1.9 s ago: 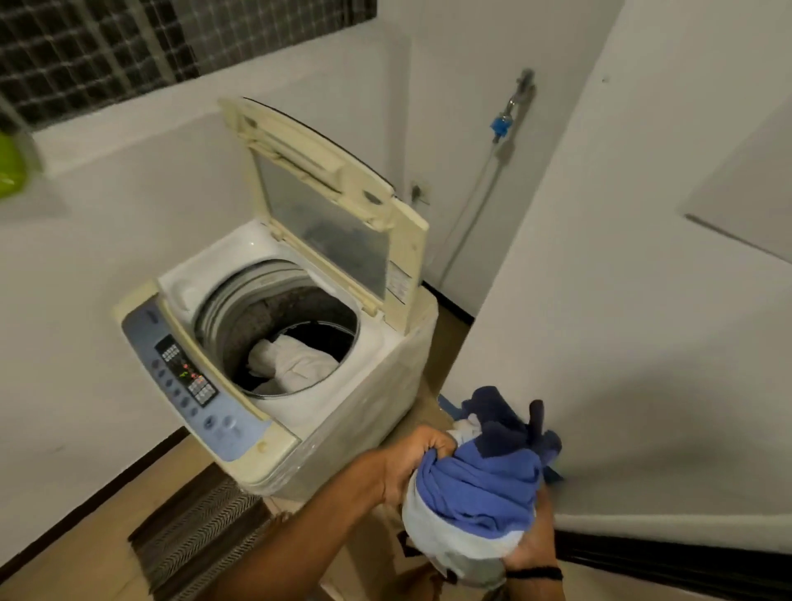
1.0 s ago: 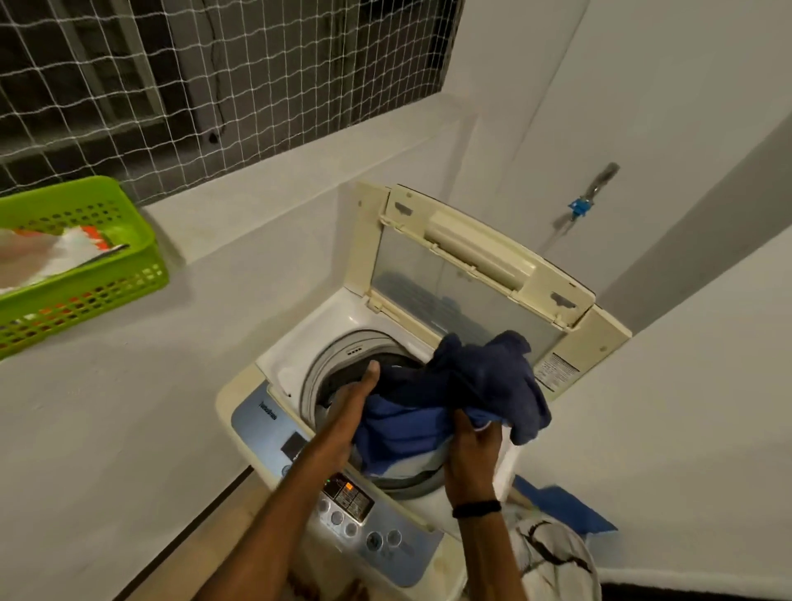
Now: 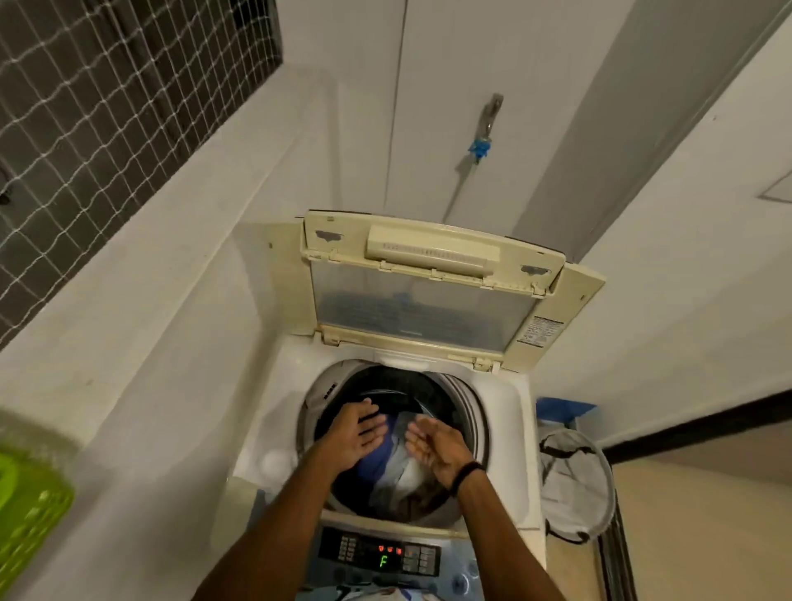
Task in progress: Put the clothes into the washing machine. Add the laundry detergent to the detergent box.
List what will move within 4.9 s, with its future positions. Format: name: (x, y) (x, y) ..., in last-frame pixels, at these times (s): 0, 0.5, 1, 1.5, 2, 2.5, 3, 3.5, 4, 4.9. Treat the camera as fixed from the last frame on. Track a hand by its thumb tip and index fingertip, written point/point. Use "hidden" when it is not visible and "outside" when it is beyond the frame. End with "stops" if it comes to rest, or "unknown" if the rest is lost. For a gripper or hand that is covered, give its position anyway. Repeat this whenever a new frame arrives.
left hand: (373, 406)/(380, 412) (387, 346)/(397, 360) (387, 346)/(397, 358) (389, 370)/(397, 377) (369, 407)/(370, 413) (215, 433)/(212, 423) outside outside outside outside
right hand: (418, 428)/(412, 424) (427, 357)/(417, 367) (426, 360)/(419, 362) (420, 378)/(420, 387) (400, 437)/(394, 435) (272, 415)/(265, 410) outside outside outside outside

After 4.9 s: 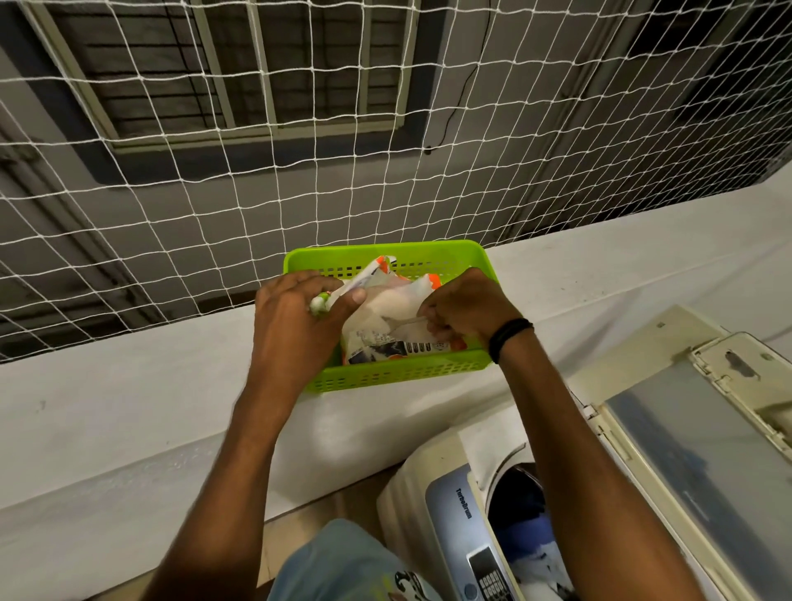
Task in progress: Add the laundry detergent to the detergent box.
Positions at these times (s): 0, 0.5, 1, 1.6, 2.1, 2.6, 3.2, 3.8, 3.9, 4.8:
metal spoon: (402, 321) (412, 307) (475, 319) (684, 490) (662, 540) (671, 535) (663, 436) (437, 295) (425, 296) (385, 315)
white and orange detergent bag: (386, 317) (392, 316) (413, 315) (466, 329) (466, 329) (466, 329) (466, 329) (394, 309) (383, 308) (378, 309)
left hand: (360, 289)/(350, 292) (359, 286)/(347, 289) (410, 300)/(401, 283) (632, 433)/(638, 424) (609, 502)/(614, 491) (611, 501)/(617, 489) (621, 410)/(629, 397) (371, 289)/(365, 274) (349, 274)/(348, 269) (360, 269)/(360, 260)
right hand: (433, 317)/(428, 325) (461, 305)/(449, 311) (541, 340)/(523, 333) (727, 552)/(714, 547) (675, 576)/(668, 560) (679, 575)/(679, 555) (682, 480)/(677, 464) (473, 293)/(462, 293) (457, 288)/(449, 287) (426, 311)/(421, 322)

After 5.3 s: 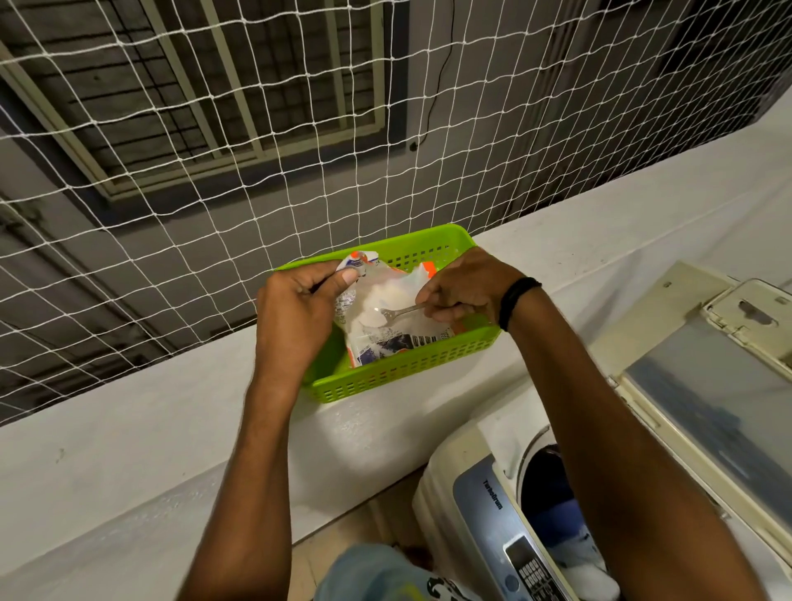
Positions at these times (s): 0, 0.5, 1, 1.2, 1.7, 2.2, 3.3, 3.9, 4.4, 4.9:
white detergent drawer: (686, 492) (686, 492) (686, 492) (686, 492) (686, 492) (718, 499) (731, 488) stops
metal spoon: (396, 312) (421, 301) (441, 302) (463, 310) (621, 366) (749, 501) (719, 455) (498, 308) (430, 301) (411, 327)
white and orange detergent bag: (386, 312) (401, 310) (410, 315) (418, 313) (429, 310) (429, 310) (429, 310) (429, 310) (405, 315) (400, 313)
left hand: (353, 268)/(351, 256) (367, 267)/(370, 257) (388, 284)/(378, 275) (400, 293)/(388, 276) (573, 313)/(580, 300) (656, 470)/(657, 455) (658, 442)/(654, 418) (427, 305)/(420, 274) (370, 286)/(370, 284) (375, 278)/(376, 275)
right hand: (453, 305)/(435, 309) (472, 291)/(462, 295) (495, 300)/(483, 299) (518, 310)/(504, 306) (705, 419)/(685, 400) (782, 551)/(776, 542) (741, 500)/(741, 489) (551, 314)/(540, 308) (457, 278)/(468, 275) (439, 307)/(438, 316)

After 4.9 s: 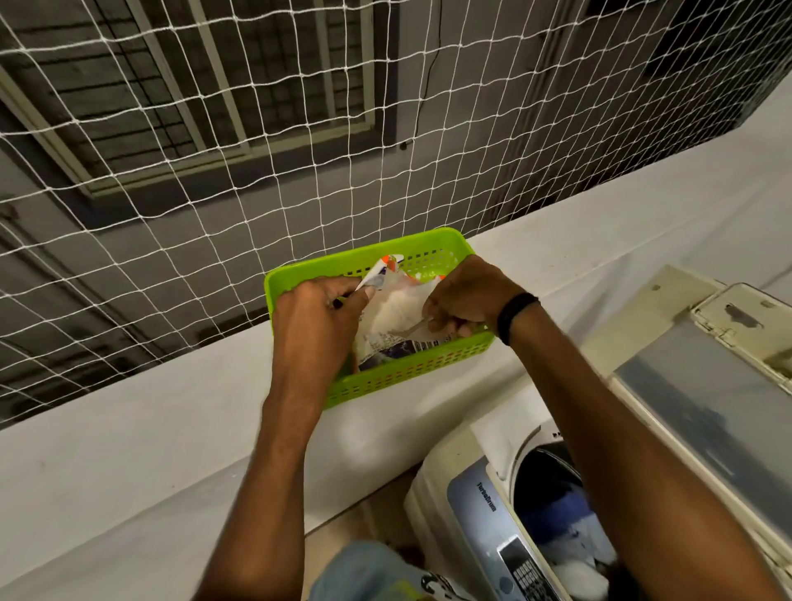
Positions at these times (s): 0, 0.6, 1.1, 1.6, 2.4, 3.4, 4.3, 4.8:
white detergent drawer: (718, 487) (718, 487) (718, 487) (718, 487) (718, 487) (689, 490) hidden hidden
metal spoon: (406, 331) (417, 313) (429, 304) (455, 307) (722, 458) (714, 504) (508, 314) (415, 298)
white and orange detergent bag: (394, 316) (400, 317) (404, 318) (407, 318) (432, 312) (432, 312) (432, 312) (395, 316)
left hand: (370, 283)/(371, 279) (378, 287)/(376, 282) (382, 290)/(375, 283) (387, 304)/(378, 282) (658, 415)/(665, 406) (636, 476)/(637, 444) (454, 306)/(455, 272) (367, 287)/(365, 282)
right hand: (434, 311)/(432, 319) (456, 292)/(454, 300) (477, 288)/(469, 294) (516, 302)/(504, 305) (785, 512)/(774, 498) (727, 542)/(725, 529) (562, 330)/(552, 324) (444, 272)/(445, 280)

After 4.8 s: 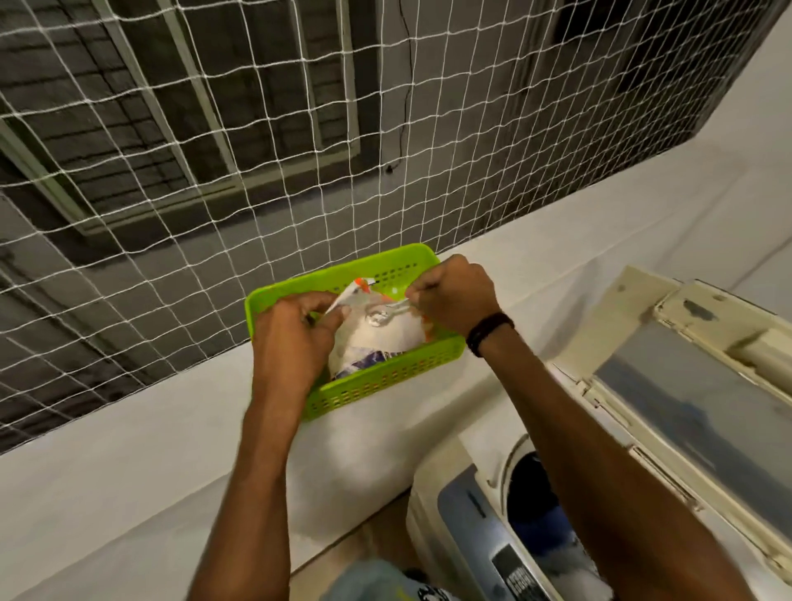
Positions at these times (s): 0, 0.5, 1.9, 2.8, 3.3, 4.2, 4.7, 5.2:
white detergent drawer: hidden hidden hidden (689, 478) (665, 482) (650, 471) stops
metal spoon: (391, 312) (376, 330) (415, 321) (713, 451) (672, 499) (659, 433) (457, 323) (376, 306)
white and orange detergent bag: (375, 331) (370, 329) (380, 333) (335, 336) (335, 336) (335, 336) (377, 339) (373, 332)
left hand: (342, 304)/(340, 300) (339, 300)/(336, 295) (352, 310)/(341, 295) (639, 421)/(639, 417) (615, 488)/(624, 466) (611, 409)/(613, 377) (368, 325)/(356, 293) (328, 293)/(332, 298)
right hand: (416, 286)/(419, 293) (411, 309)/(400, 319) (471, 309)/(461, 312) (775, 499)/(761, 491) (680, 542)/(672, 516) (690, 475)/(680, 462) (512, 344)/(501, 333) (395, 313)/(382, 306)

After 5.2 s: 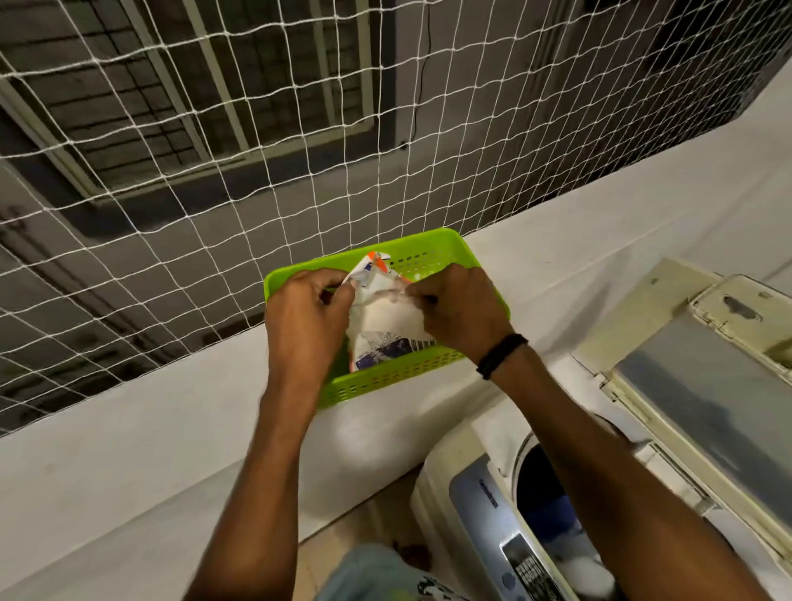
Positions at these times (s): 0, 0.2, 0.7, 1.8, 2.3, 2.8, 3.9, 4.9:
white detergent drawer: (674, 477) (674, 477) (674, 477) (674, 477) (674, 477) (674, 477) (686, 483) (694, 487)
metal spoon: (398, 294) (392, 313) (400, 330) (408, 308) (454, 305) (567, 343) (699, 498) (679, 467)
white and orange detergent bag: (386, 316) (388, 316) (388, 321) (397, 321) (396, 322) (325, 315) stops
left hand: (350, 279)/(353, 284) (349, 281)/(352, 283) (353, 288)/(358, 286) (360, 290)/(361, 285) (376, 297)/(368, 288) (517, 311)/(513, 292) (635, 479)/(647, 459) (633, 437)/(640, 417)
right hand: (419, 301)/(405, 293) (428, 310)/(413, 306) (425, 317)/(420, 324) (469, 298)/(452, 299) (513, 305)/(501, 300) (642, 369)/(628, 359) (705, 537)/(706, 512) (704, 516)/(703, 503)

